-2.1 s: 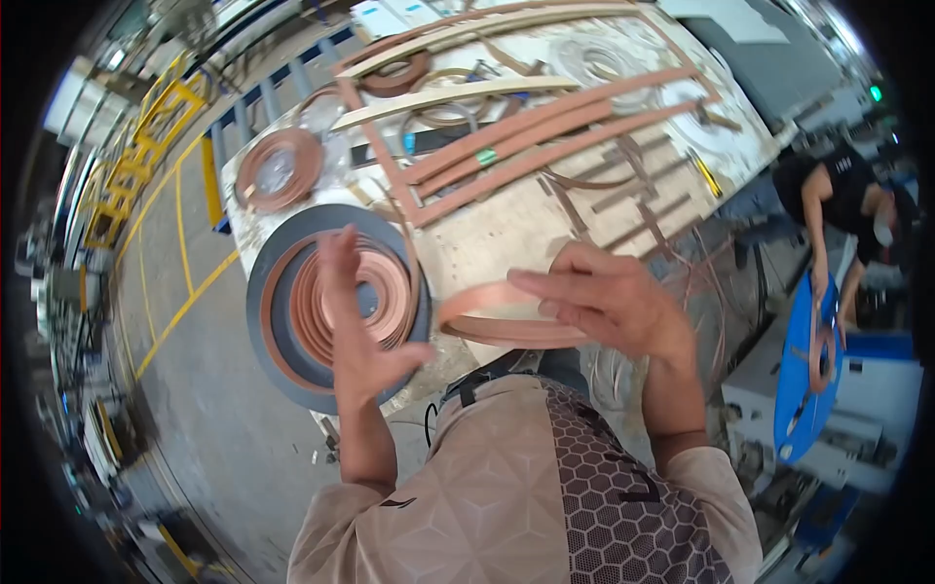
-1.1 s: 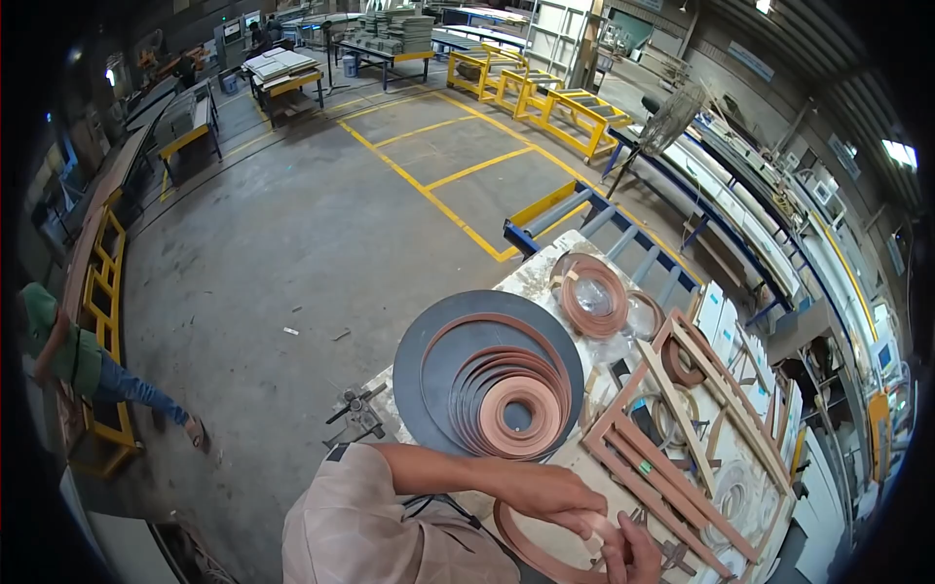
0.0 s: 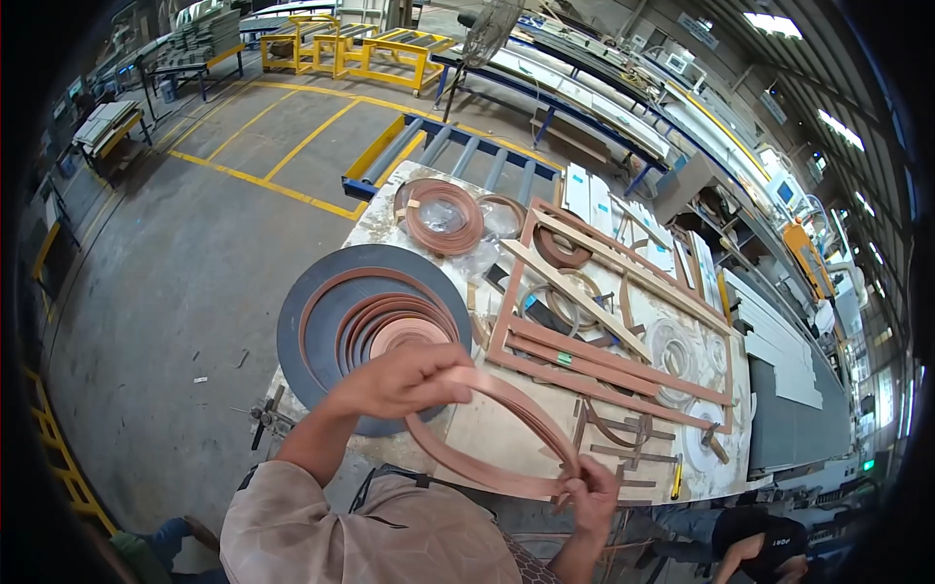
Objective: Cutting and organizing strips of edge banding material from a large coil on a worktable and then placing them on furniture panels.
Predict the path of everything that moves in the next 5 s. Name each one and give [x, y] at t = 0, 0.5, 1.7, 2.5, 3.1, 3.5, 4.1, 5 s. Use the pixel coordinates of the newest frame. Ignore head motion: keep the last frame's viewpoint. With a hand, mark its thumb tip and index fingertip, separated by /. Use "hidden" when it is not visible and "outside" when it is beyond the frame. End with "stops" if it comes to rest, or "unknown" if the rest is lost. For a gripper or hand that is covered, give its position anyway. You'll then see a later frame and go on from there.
thin loop of copper-pink edge banding: [494, 432] [487, 458] [512, 437] [501, 421] [450, 423] [516, 416] [489, 431] [468, 450]
left hand: [472, 416]/[470, 400] [493, 454]/[497, 415] [508, 436]/[535, 388] [464, 336]/[458, 351] [480, 347]/[468, 357] [544, 361]/[533, 358] [486, 380]/[478, 381] [454, 410]/[453, 400]
right hand: [557, 484]/[573, 452] [514, 462]/[512, 430] [521, 448]/[529, 419] [576, 461]/[581, 440] [668, 477]/[668, 460] [596, 444]/[653, 344] [503, 460]/[533, 453] [492, 489]/[506, 485]

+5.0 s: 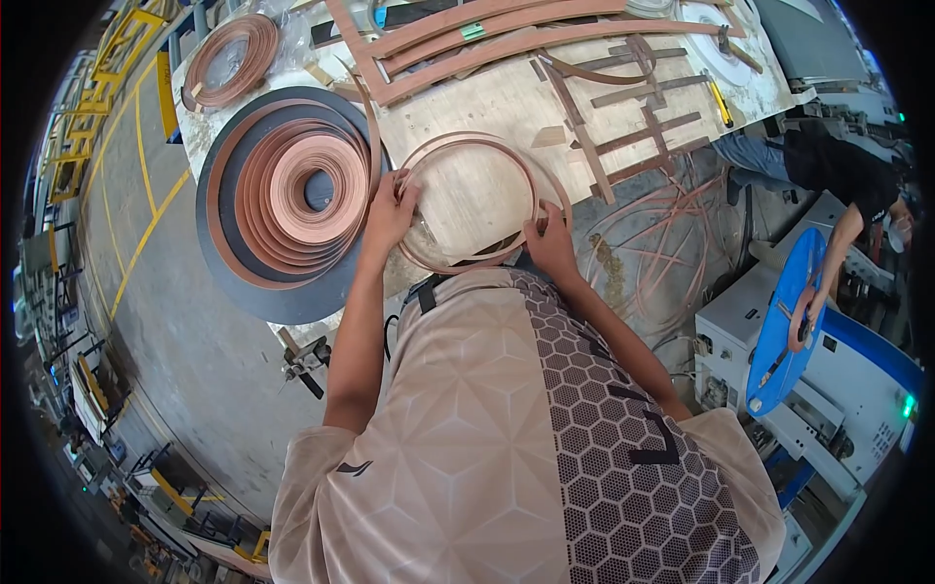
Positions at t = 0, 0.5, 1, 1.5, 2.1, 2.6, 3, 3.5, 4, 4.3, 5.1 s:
thin loop of copper-pink edge banding: [467, 203] [468, 209] [480, 200] [471, 195] [454, 182] [461, 198] [469, 200] [441, 207] [329, 151] [344, 212] [468, 222]
left hand: [414, 182]/[407, 171] [408, 197]/[407, 192] [423, 174]/[426, 173] [427, 144]/[428, 137] [390, 110]/[409, 111] [407, 121]/[422, 127] [414, 130]/[435, 143] [389, 117]/[384, 151] [242, 76]/[239, 122] [336, 140]/[317, 191] [414, 252]/[405, 212]
right hand: [527, 222]/[538, 205] [514, 244]/[520, 239] [508, 242]/[526, 258] [578, 130]/[600, 106] [522, 167]/[513, 125] [530, 150]/[515, 144] [534, 142]/[533, 118] [535, 201]/[496, 187] [678, 302]/[677, 231] [436, 252]/[435, 65] [524, 232]/[521, 194]

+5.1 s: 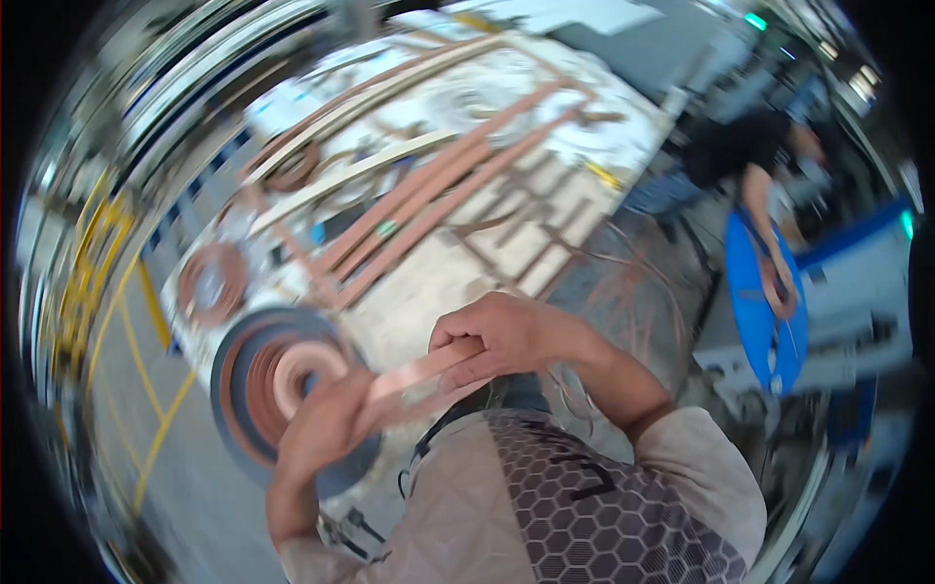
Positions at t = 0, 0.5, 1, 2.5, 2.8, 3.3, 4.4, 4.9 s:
thin loop of copper-pink edge banding: [416, 383] [444, 341] [416, 380] [454, 362] [438, 400] [409, 380] [403, 381] [397, 398]
left hand: [388, 413]/[375, 388] [318, 375]/[293, 318] [311, 377]/[325, 372] [329, 373]/[303, 310] [387, 390]/[385, 361] [302, 393]/[306, 366] [392, 394]/[357, 346] [316, 436]/[317, 413]
right hand: [454, 376]/[445, 351] [454, 338]/[430, 298] [475, 372]/[453, 340] [479, 338]/[453, 303] [441, 394]/[422, 360] [447, 365]/[418, 324] [417, 374]/[385, 344] [473, 364]/[444, 322]

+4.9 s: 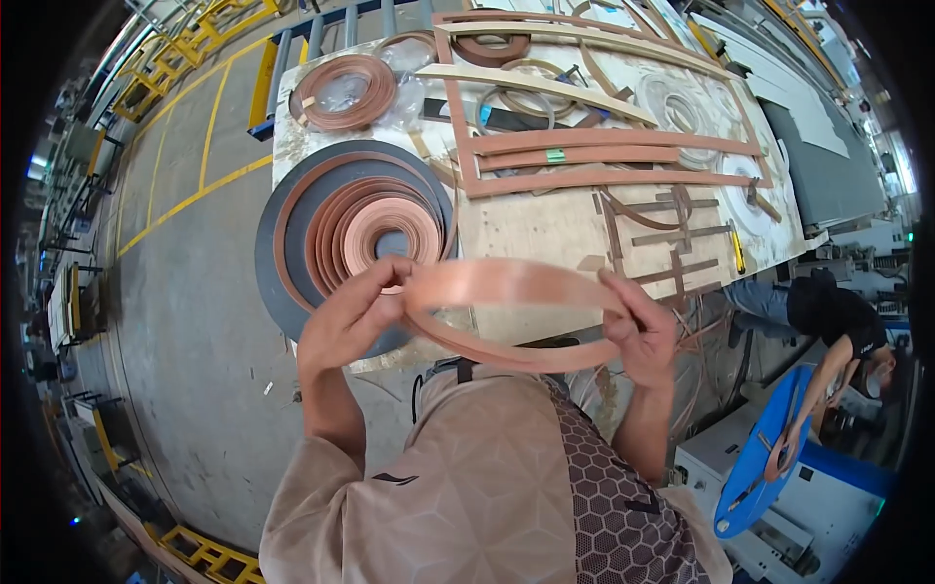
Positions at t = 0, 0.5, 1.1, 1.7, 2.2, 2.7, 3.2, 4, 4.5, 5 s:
thin loop of copper-pink edge banding: [514, 314] [504, 332] [518, 343] [523, 312] [498, 329] [542, 320] [550, 284] [516, 276] [538, 314] [552, 274]
left hand: [410, 300]/[415, 276] [446, 347]/[430, 309] [524, 368]/[532, 299] [444, 303]/[444, 263] [481, 312]/[481, 278] [461, 280]/[474, 199] [475, 172]/[479, 168] [386, 231]/[395, 209] [516, 318]/[515, 276] [472, 240]/[466, 174]
right hand: [593, 328]/[594, 275] [560, 362]/[560, 306] [541, 365]/[533, 317] [614, 332]/[614, 324] [567, 332]/[575, 312] [547, 315]/[541, 283] [597, 347]/[592, 325] [590, 346]/[591, 323] [549, 344]/[560, 315] [604, 305]/[605, 292]

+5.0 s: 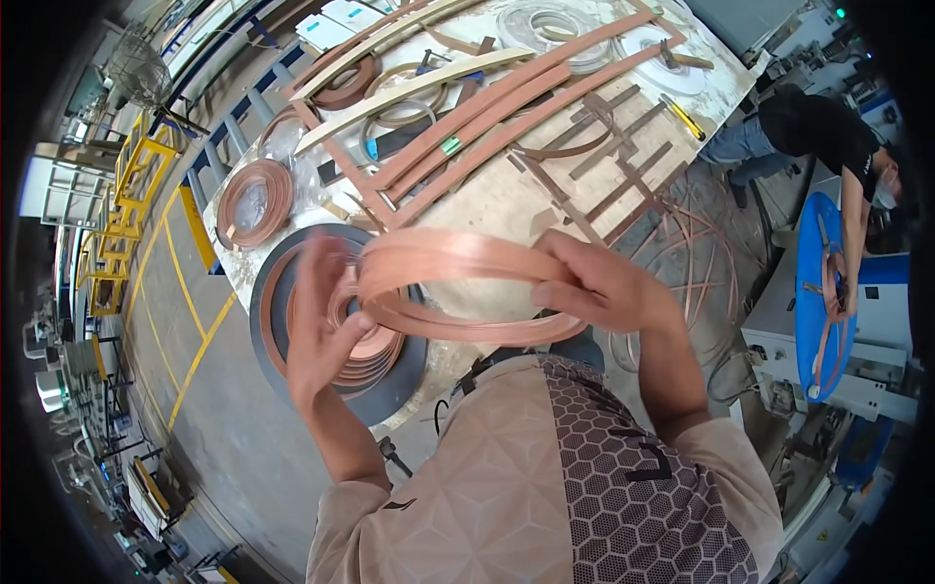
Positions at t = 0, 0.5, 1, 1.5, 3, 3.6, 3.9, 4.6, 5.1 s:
thin loop of copper-pink edge banding: [470, 288] [449, 314] [443, 248] [464, 304] [460, 340] [481, 314] [474, 329] [468, 334] [523, 316]
left hand: [379, 301]/[350, 240] [366, 258]/[383, 259] [318, 242]/[331, 231] [426, 308]/[405, 257] [443, 364]/[399, 274] [433, 330]/[422, 272] [427, 335]/[421, 280] [420, 317]/[428, 273] [433, 309]/[452, 275]
right hand: [537, 291]/[539, 272] [527, 279]/[499, 250] [537, 242]/[530, 227] [478, 330]/[505, 287] [478, 361]/[474, 315] [515, 296]/[522, 281] [526, 312]/[513, 274] [521, 310]/[505, 262] [606, 282]/[594, 263]

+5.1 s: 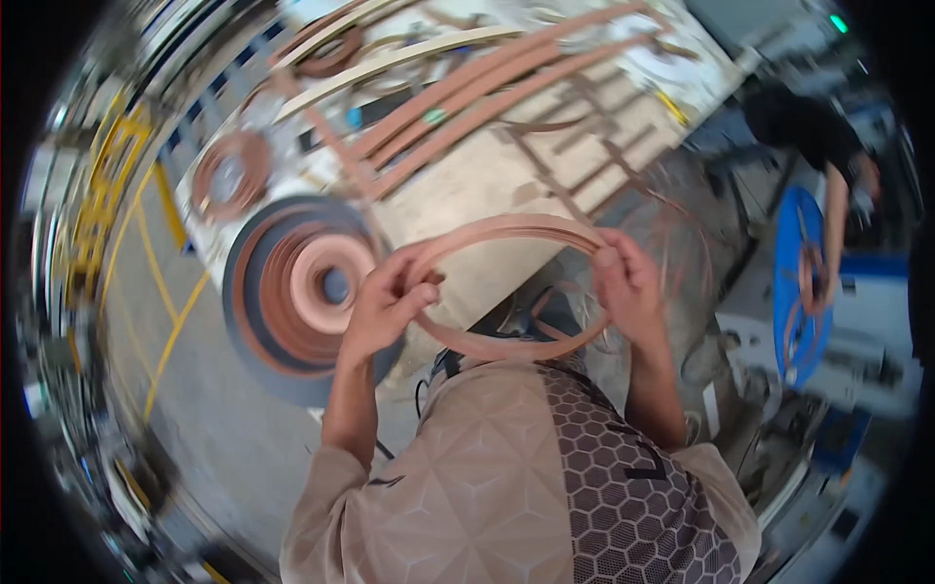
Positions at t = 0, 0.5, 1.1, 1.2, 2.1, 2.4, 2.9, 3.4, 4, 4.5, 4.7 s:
thin loop of copper-pink edge banding: [508, 286] [542, 302] [599, 498] [584, 526] outside outside outside outside outside outside outside
left hand: [416, 282]/[432, 249] [443, 210]/[445, 218] [630, 451]/[628, 423] [605, 477]/[611, 461] outside outside outside outside outside outside outside
right hand: [591, 250]/[577, 233] [595, 351]/[611, 346] [597, 534]/[595, 532] [575, 560]/[576, 559] outside outside outside outside outside outside outside

